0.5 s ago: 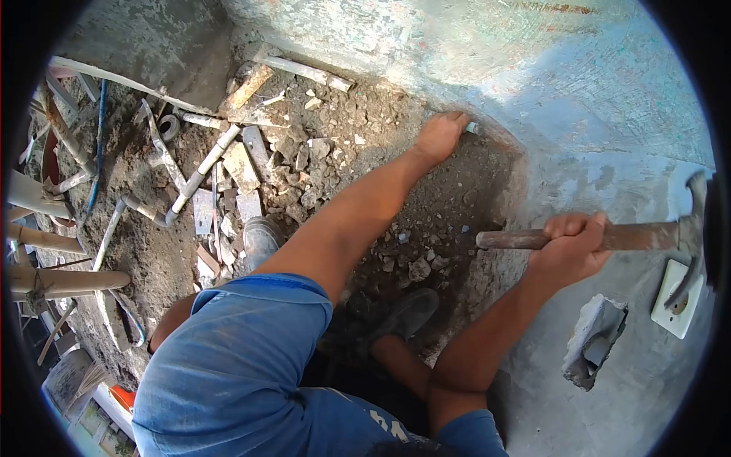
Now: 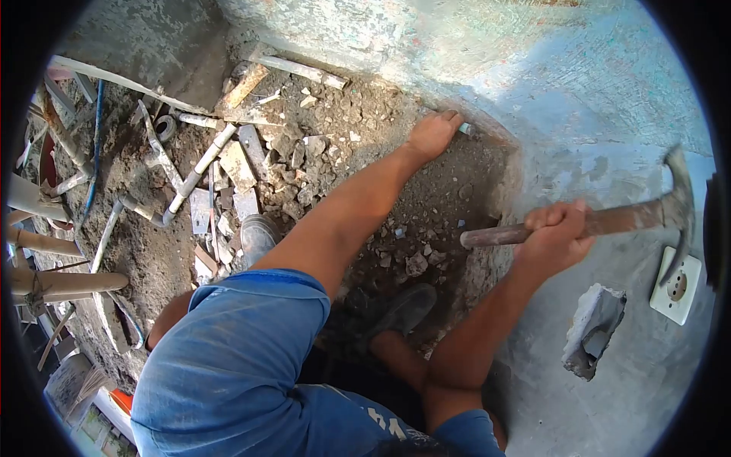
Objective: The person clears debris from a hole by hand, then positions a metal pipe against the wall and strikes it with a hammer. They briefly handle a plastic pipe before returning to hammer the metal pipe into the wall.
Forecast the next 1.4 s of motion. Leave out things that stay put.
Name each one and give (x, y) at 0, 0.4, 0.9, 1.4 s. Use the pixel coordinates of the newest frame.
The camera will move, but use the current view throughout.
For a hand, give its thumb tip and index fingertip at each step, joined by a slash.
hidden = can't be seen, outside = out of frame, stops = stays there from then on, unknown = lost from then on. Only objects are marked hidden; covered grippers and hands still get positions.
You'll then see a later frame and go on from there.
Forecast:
claw hammer with wooden handle: (611, 221) (484, 187) (479, 193) (468, 194)
right hand: (565, 199)/(556, 207) (469, 193)/(468, 200) (462, 198)/(459, 203) (447, 203)/(445, 212)

